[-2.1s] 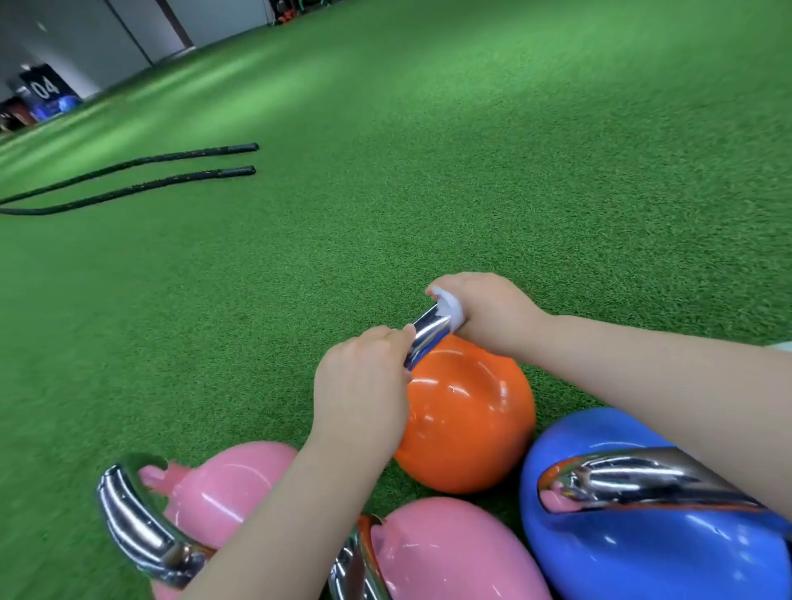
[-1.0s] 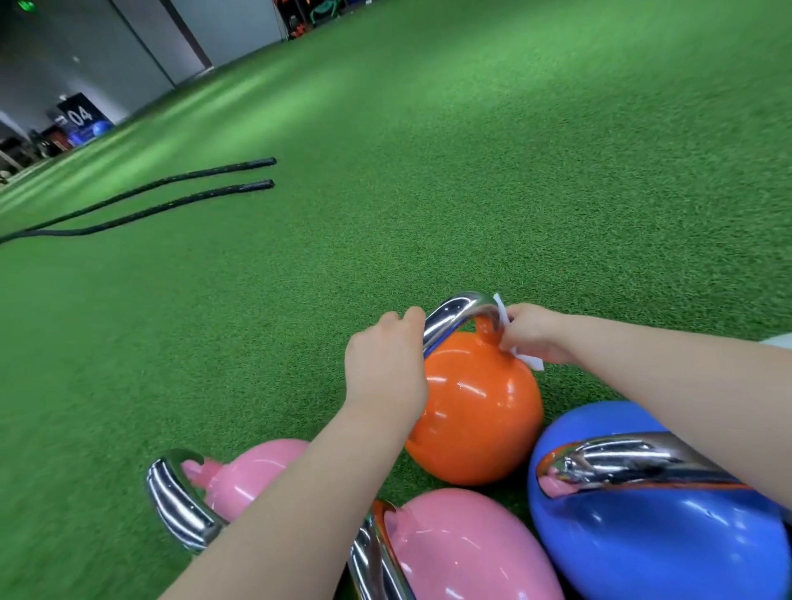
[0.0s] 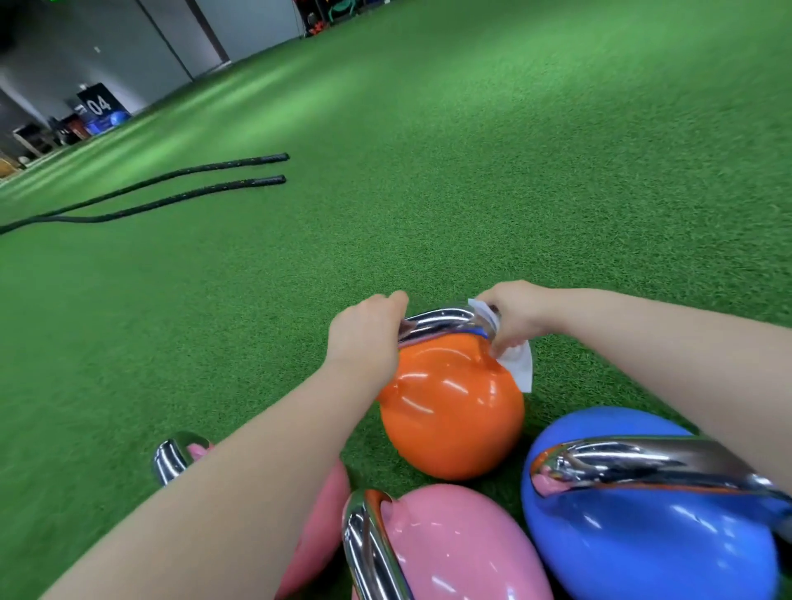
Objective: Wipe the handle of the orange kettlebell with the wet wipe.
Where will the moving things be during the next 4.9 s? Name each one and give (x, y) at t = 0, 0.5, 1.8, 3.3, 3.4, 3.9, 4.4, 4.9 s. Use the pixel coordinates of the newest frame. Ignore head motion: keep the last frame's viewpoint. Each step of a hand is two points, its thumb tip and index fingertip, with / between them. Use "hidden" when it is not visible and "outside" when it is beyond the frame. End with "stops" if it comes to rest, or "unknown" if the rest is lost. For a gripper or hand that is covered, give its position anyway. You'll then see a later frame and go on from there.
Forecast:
white wet wipe: (507, 346) (463, 433) (404, 327) (452, 320) (445, 319) (431, 330) (459, 331) (496, 338)
orange kettlebell with chrome handle: (450, 393) (448, 395) (459, 407) (469, 399) stops
left hand: (378, 330)/(395, 315) (383, 311)/(413, 296) (422, 394)/(401, 381) (401, 310)/(392, 293) (426, 328)/(403, 299) (404, 319)/(385, 301) (434, 329)/(418, 277) (475, 354)/(468, 340)
right hand: (491, 361)/(479, 335) (447, 437)/(447, 424) (411, 307)/(412, 313) (437, 287)/(443, 273) (436, 286)/(441, 275) (424, 292)/(415, 286) (448, 284)/(445, 283) (497, 309)/(479, 302)

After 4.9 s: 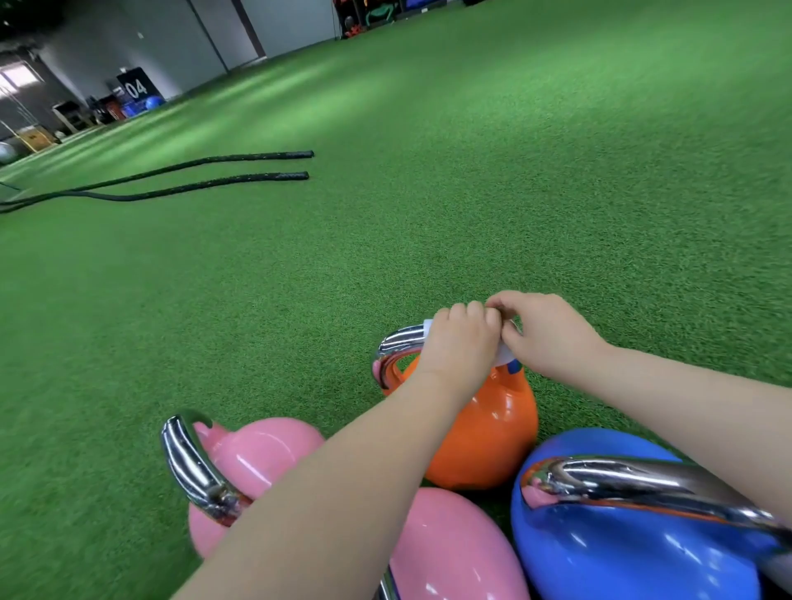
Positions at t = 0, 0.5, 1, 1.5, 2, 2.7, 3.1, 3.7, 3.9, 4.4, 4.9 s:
white wet wipe: (501, 349) (418, 342) (482, 333) (507, 341) (466, 331) (501, 367) (505, 372) (519, 388) (525, 390) (476, 340) (480, 355)
left hand: (479, 363)/(473, 349) (415, 350)/(412, 340) (456, 349)/(449, 353) (490, 371)/(492, 339) (457, 370)/(474, 363) (491, 409)/(502, 376) (477, 387)/(491, 377) (492, 398)/(510, 385) (489, 400)/(508, 387) (453, 355)/(476, 361) (453, 350)/(462, 328)
right hand: (504, 321)/(487, 312) (422, 334)/(417, 320) (467, 345)/(479, 332) (492, 371)/(500, 348) (471, 344)/(475, 324) (491, 376)/(518, 336) (485, 371)/(524, 372) (529, 400)/(531, 406) (548, 392)/(544, 402) (456, 350)/(471, 281) (451, 354)/(455, 270)

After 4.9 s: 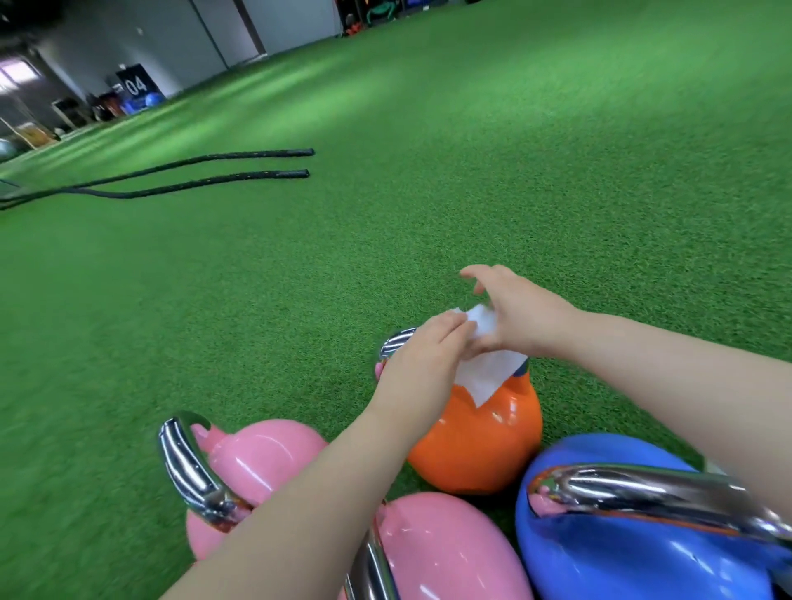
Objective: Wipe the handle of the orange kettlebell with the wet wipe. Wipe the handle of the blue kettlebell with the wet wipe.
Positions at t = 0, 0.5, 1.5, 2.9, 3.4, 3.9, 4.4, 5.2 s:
white wet wipe: (485, 359) (456, 367) (402, 402) (397, 400) (397, 406) (399, 378) (432, 337) (723, 479)
left hand: (458, 354)/(466, 331) (446, 369)/(431, 302) (410, 354)/(416, 361) (411, 426)/(409, 404) (393, 437)/(424, 409) (385, 391)/(398, 365) (427, 360)/(447, 353) (664, 445)/(635, 390)
right hand: (455, 358)/(459, 271) (435, 341)/(434, 326) (391, 363)/(373, 347) (403, 411)/(407, 369) (408, 414)/(414, 360) (400, 388)/(380, 386) (430, 364)/(427, 357) (765, 443)/(731, 540)

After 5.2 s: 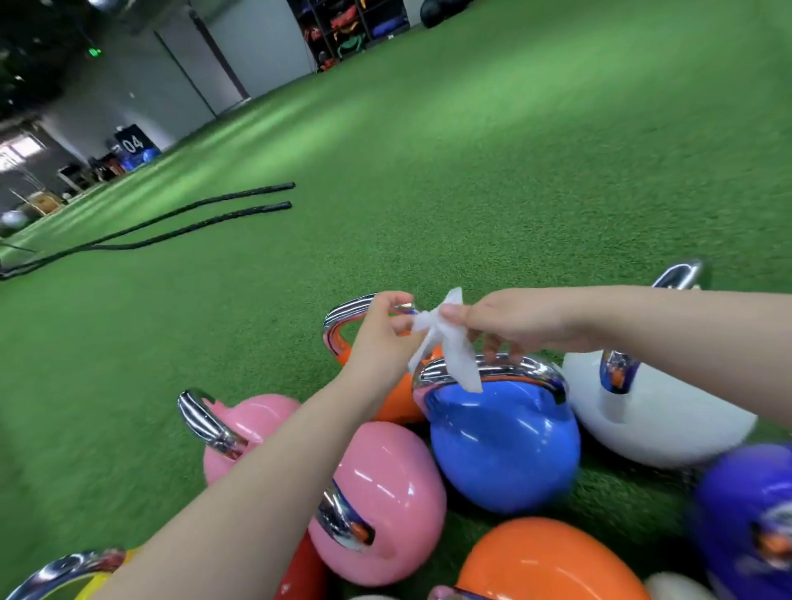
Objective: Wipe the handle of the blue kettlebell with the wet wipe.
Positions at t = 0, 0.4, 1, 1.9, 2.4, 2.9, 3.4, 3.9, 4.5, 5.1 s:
white wet wipe: (448, 336) (458, 342) (507, 389) (531, 373) (456, 372) (527, 370) (495, 371) (487, 389) (453, 375) (510, 367)
left hand: (434, 330)/(418, 304) (446, 320)/(439, 293) (494, 361)/(487, 348) (500, 394)/(503, 369) (458, 385)/(447, 371) (499, 407)/(499, 378) (483, 413)/(488, 361) (458, 415)/(447, 366) (435, 412)/(435, 356) (462, 438)/(461, 369)
right hand: (430, 305)/(446, 362) (480, 347)/(487, 350) (488, 353)/(515, 334) (520, 376)/(527, 352) (456, 377)/(460, 353) (521, 386)/(527, 363) (491, 382)/(491, 354) (450, 393)/(476, 389) (477, 373)/(460, 352) (516, 366)/(512, 360)

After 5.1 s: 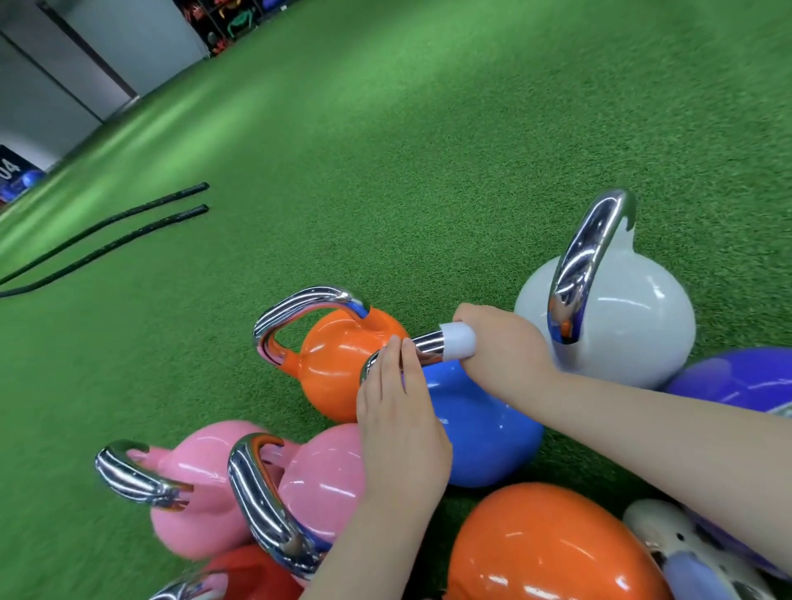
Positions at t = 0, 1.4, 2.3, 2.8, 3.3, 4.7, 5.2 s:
white wet wipe: (457, 340) (478, 338) (513, 384) (503, 380) (513, 371) (515, 369) (501, 367)
left hand: (420, 429)/(407, 354) (411, 410)/(403, 343) (504, 415)/(501, 385) (491, 427)/(498, 391) (513, 405)/(504, 370) (508, 397)/(492, 372) (502, 405)/(497, 355)
right hand: (462, 338)/(458, 332) (469, 335)/(475, 340) (469, 411)/(510, 369) (487, 400)/(513, 366) (497, 391)/(506, 367) (522, 391)/(502, 351) (498, 361)/(489, 350)

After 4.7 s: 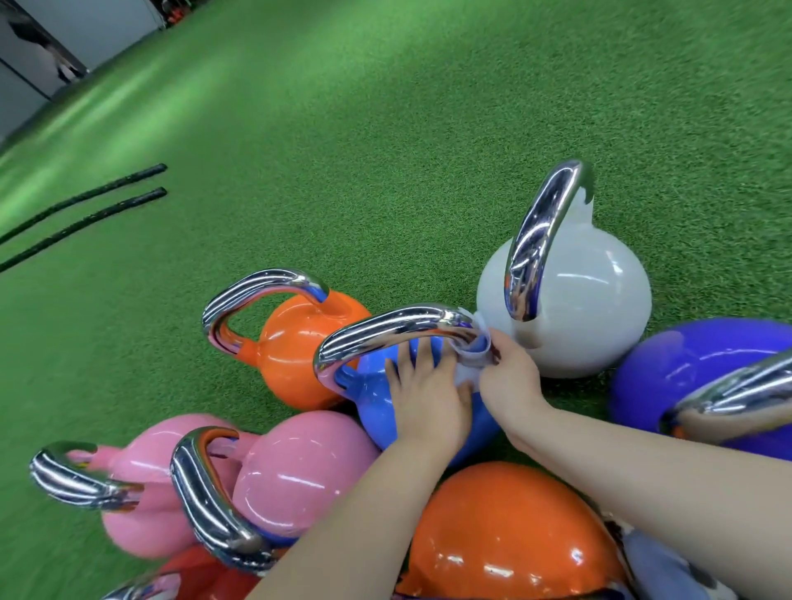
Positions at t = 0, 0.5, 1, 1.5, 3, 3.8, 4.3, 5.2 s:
white wet wipe: (475, 349) (460, 347) (467, 365) (400, 315) (379, 339) (364, 358) (356, 360) (348, 382)
left hand: (468, 378)/(453, 353) (461, 385)/(456, 335) (451, 385)/(450, 340) (409, 397)/(412, 359) (353, 349)/(343, 322) (308, 271)/(327, 270) (314, 292)/(348, 332) (316, 345)/(345, 355)
right hand: (482, 371)/(462, 331) (458, 341)/(446, 330) (450, 342)/(461, 337) (420, 338)/(388, 301) (359, 343)/(355, 324) (344, 338)/(354, 328) (326, 328)/(334, 313) (367, 405)/(336, 368)

